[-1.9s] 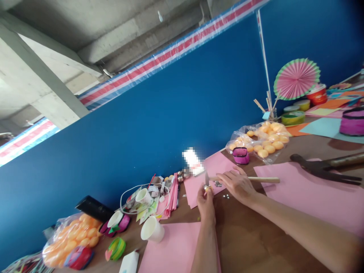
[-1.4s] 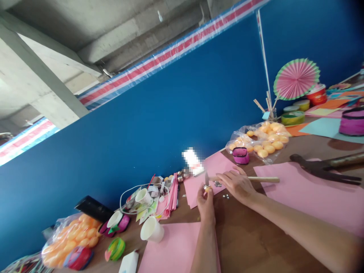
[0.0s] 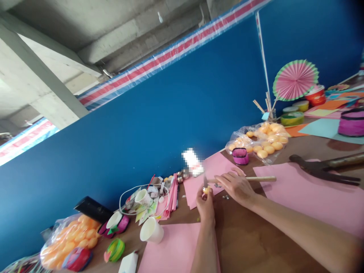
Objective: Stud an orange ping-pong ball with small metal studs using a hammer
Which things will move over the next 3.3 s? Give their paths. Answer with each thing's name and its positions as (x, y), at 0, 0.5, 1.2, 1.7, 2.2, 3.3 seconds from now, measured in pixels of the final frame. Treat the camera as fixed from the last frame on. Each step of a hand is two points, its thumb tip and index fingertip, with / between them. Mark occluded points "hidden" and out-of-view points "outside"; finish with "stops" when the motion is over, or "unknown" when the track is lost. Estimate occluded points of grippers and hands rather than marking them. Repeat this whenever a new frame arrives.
small hammer with light wooden handle: (239, 180) (239, 179) (240, 179) (240, 179) (239, 179) (277, 182)
right hand: (221, 181)/(216, 177) (221, 181)/(216, 176) (222, 180)/(216, 176) (222, 180)/(216, 177) (221, 180)/(217, 177) (245, 178)/(245, 176)

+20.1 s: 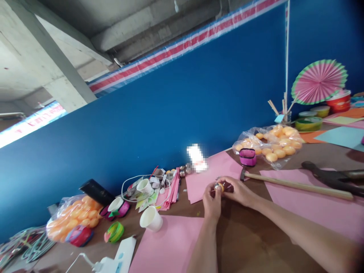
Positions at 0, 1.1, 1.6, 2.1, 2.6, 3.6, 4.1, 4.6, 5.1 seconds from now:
right hand: (220, 192)/(218, 184) (220, 192)/(218, 183) (221, 187)/(217, 183) (221, 189)/(218, 183) (221, 186)/(217, 182) (221, 184)/(218, 180) (223, 182)/(220, 185) (223, 180)/(223, 186) (225, 183)/(222, 184)

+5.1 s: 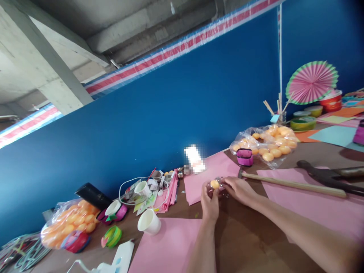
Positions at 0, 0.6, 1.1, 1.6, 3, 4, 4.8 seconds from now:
left hand: (218, 187)/(211, 180) (216, 187)/(209, 181) (206, 185)/(209, 182) (202, 186)/(213, 186) (217, 188)/(211, 178) stops
right hand: (223, 184)/(220, 184) (223, 194)/(223, 193) (223, 189)/(223, 192) (223, 187)/(221, 189) (220, 184)/(220, 185) (221, 184)/(221, 186) (221, 185)/(222, 189)

